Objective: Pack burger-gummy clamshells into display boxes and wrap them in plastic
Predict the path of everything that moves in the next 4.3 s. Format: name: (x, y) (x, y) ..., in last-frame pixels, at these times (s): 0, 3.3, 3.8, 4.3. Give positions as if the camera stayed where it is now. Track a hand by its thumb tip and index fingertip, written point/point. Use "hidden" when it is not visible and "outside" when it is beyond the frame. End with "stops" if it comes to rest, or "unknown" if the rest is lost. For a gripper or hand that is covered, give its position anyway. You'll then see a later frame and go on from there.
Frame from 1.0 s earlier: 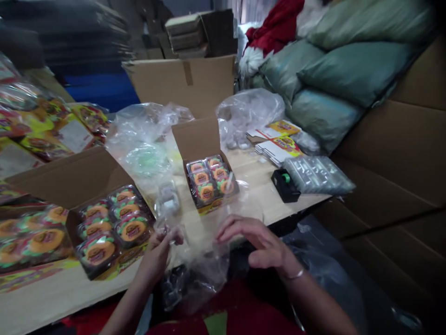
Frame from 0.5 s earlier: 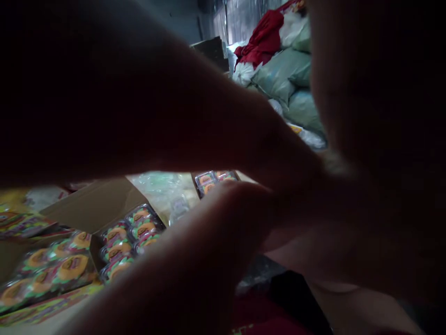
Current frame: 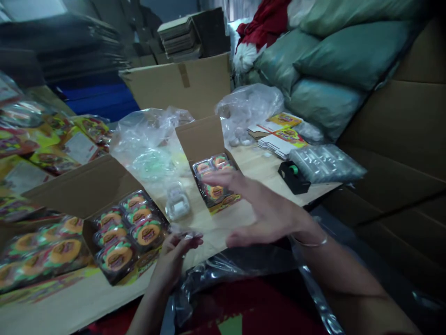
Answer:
yellow burger-gummy display box: (212, 171) (233, 189) (239, 215) (239, 215)
clear plastic wrapping bag: (216, 265) (218, 265) (218, 272) (249, 261)
left hand: (194, 236)/(193, 237) (188, 240)/(190, 253) (184, 233)/(184, 242) (222, 257)/(225, 255)
right hand: (234, 247)/(207, 199) (243, 184)/(237, 181) (215, 331)/(206, 299) (259, 272)/(254, 273)

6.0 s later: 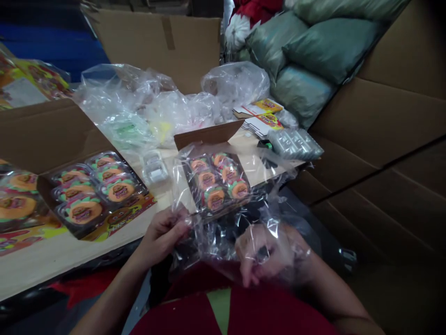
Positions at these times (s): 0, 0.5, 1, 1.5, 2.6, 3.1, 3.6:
clear plastic wrapping bag: (233, 219) (229, 220) (219, 215) (218, 210) (221, 210) (220, 203) (221, 203)
right hand: (259, 277)/(241, 279) (256, 205)/(257, 206) (250, 185)/(251, 184) (247, 175)/(249, 178) (238, 145)/(242, 154) (241, 160)/(241, 163) (232, 148)/(231, 153)

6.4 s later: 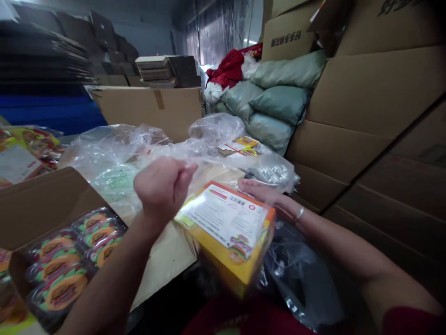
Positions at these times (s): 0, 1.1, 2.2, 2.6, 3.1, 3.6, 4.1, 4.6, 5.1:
yellow burger-gummy display box: (229, 233) (185, 196) (200, 204) stops
clear plastic wrapping bag: (226, 214) (185, 192) (191, 185) (193, 184) (192, 176) (194, 169) (196, 167) (191, 174) (186, 175)
right hand: (243, 190)/(247, 193) (197, 188)/(200, 188) (205, 153)/(210, 157) (205, 148)/(208, 157) (210, 140)/(210, 150) (220, 130)/(229, 138) (233, 123)/(240, 130) (150, 136)/(154, 142) (134, 144)/(136, 147)

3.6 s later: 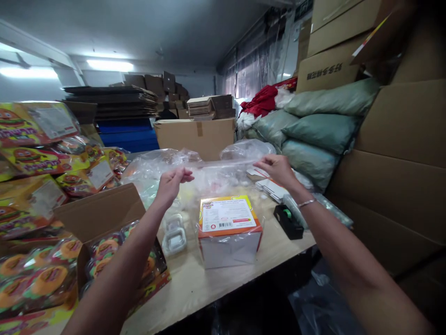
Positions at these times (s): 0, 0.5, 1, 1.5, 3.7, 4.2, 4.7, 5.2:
clear plastic wrapping bag: (226, 197) (229, 195) (224, 202) (219, 203) (222, 207) (223, 202) (222, 202) (219, 198)
left hand: (187, 168)/(192, 176) (185, 162)/(190, 165) (190, 170)/(194, 171) (187, 177)/(190, 182) (186, 168)/(185, 168) stops
right hand: (255, 162)/(264, 169) (269, 155)/(275, 162) (194, 164)/(196, 169) (181, 171)/(182, 173) (310, 241)/(310, 239) (271, 199)/(270, 200) unknown

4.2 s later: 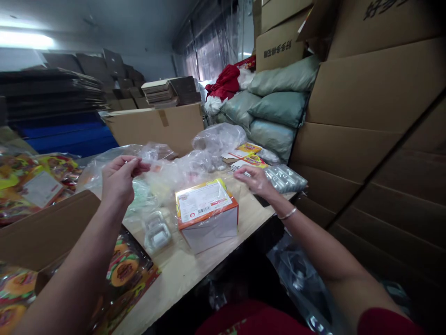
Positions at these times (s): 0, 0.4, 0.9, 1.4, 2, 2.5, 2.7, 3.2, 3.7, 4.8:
thin adhesive backing strip: hidden hidden hidden hidden hidden hidden hidden (281, 170) (281, 212) hidden
left hand: (141, 161)/(139, 162) (143, 160)/(142, 161) (144, 160)/(143, 162) (143, 161)/(141, 164) (145, 158)/(144, 159) (146, 158)/(147, 159) (145, 163)/(145, 165) (150, 163)/(151, 168) (147, 153)/(149, 158) (141, 157)/(143, 160)

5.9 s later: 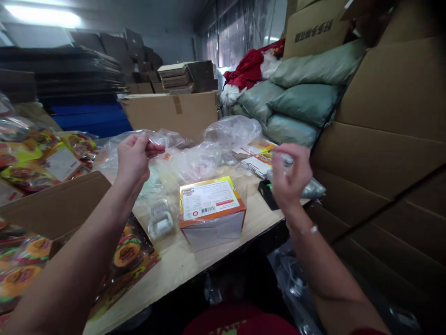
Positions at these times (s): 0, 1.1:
clear plastic wrapping bag: (202, 181) (201, 212)
left hand: (146, 135)/(149, 141) (168, 227)/(176, 231)
right hand: (264, 159)/(263, 148) (198, 200)/(203, 202)

